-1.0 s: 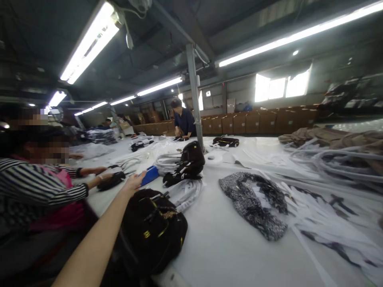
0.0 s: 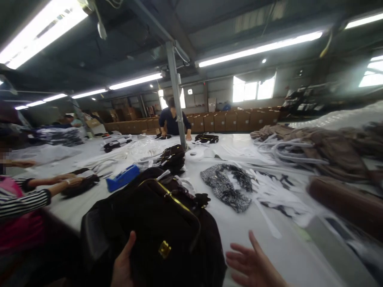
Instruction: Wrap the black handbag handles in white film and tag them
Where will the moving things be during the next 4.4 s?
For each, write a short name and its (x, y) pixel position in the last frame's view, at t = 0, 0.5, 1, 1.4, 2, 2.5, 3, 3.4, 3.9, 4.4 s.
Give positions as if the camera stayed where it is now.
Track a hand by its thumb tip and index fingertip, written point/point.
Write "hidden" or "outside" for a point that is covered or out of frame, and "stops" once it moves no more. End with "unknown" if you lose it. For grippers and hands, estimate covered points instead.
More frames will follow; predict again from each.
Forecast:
black handbag with gold charm and wrapped handles: (159, 235) outside outside outside outside outside outside (258, 273) (231, 245) (250, 236)
right hand: (252, 227)/(228, 241) outside/(282, 258) outside/(312, 274) outside/(312, 275) outside/(312, 277) outside/(298, 272) outside/(307, 273) (288, 205)/(284, 190) (286, 225)/(289, 231) (280, 200)/(278, 208)

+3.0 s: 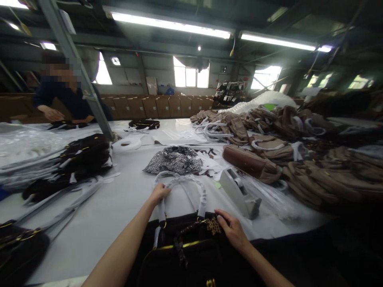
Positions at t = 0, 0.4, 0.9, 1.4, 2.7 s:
black handbag with gold charm and wrapped handles: (183, 251) (178, 233) (160, 223) (180, 206) (161, 228)
left hand: (173, 185)/(170, 186) (169, 170)/(168, 175) (152, 190)/(151, 192) (163, 170)/(163, 174) (166, 208)/(163, 209)
right hand: (219, 216)/(215, 211) (200, 170)/(202, 160) (203, 186)/(205, 189) (199, 168)/(198, 175) (180, 188)/(177, 176)

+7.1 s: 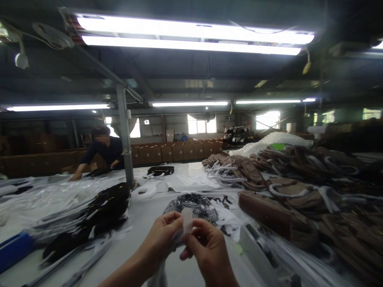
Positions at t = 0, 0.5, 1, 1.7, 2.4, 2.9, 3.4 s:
black handbag with gold charm and wrapped handles: (165, 271) (187, 270) (209, 268) (187, 262) (179, 269) outside outside
white tag strip: (187, 223) (189, 214) (194, 216) (191, 222) (188, 216) (186, 208) (182, 205)
left hand: (189, 216)/(186, 225) (189, 210)/(186, 214) (194, 222)/(192, 225) (194, 214)/(188, 219) (185, 200)/(183, 208) (187, 189)/(183, 196) unknown
right hand: (184, 230)/(184, 231) (189, 214)/(187, 223) (193, 213)/(195, 228) (191, 221)/(190, 228) (192, 225)/(192, 234) (175, 258)/(177, 229) (213, 253)/(217, 227)

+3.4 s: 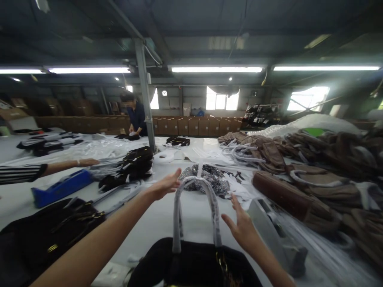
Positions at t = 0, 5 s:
black handbag with white-wrapped handles: (51, 239) (192, 247)
right hand: (226, 213)/(232, 194) (221, 210)/(222, 213)

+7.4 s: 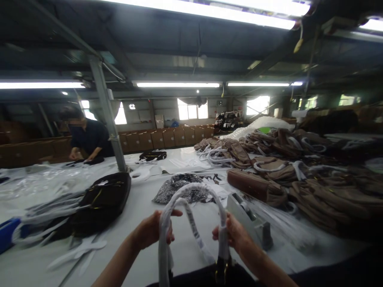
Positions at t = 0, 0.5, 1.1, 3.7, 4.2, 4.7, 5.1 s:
black handbag with white-wrapped handles: (200, 279) (202, 274) (196, 281) hidden (202, 233) (183, 220) (168, 211)
white tag strip: hidden hidden hidden (196, 197) (201, 206) stops
left hand: (158, 210)/(179, 216) (180, 208)/(200, 208) (192, 196)/(194, 202) (193, 203)/(194, 203) (193, 209)/(196, 220) unknown
right hand: (227, 216)/(219, 217) (211, 192)/(209, 203) (202, 209)/(195, 197) unknown

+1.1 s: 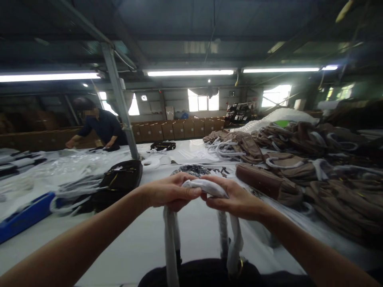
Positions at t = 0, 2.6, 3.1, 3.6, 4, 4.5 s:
black handbag with white-wrapped handles: (200, 273) hidden (209, 224) (190, 210) (176, 200) (180, 205)
white tag strip: hidden (204, 189) (208, 198) (208, 198) (211, 198) (210, 184)
left hand: (200, 189)/(202, 195) (200, 194)/(202, 194) (200, 201)/(203, 211) unknown

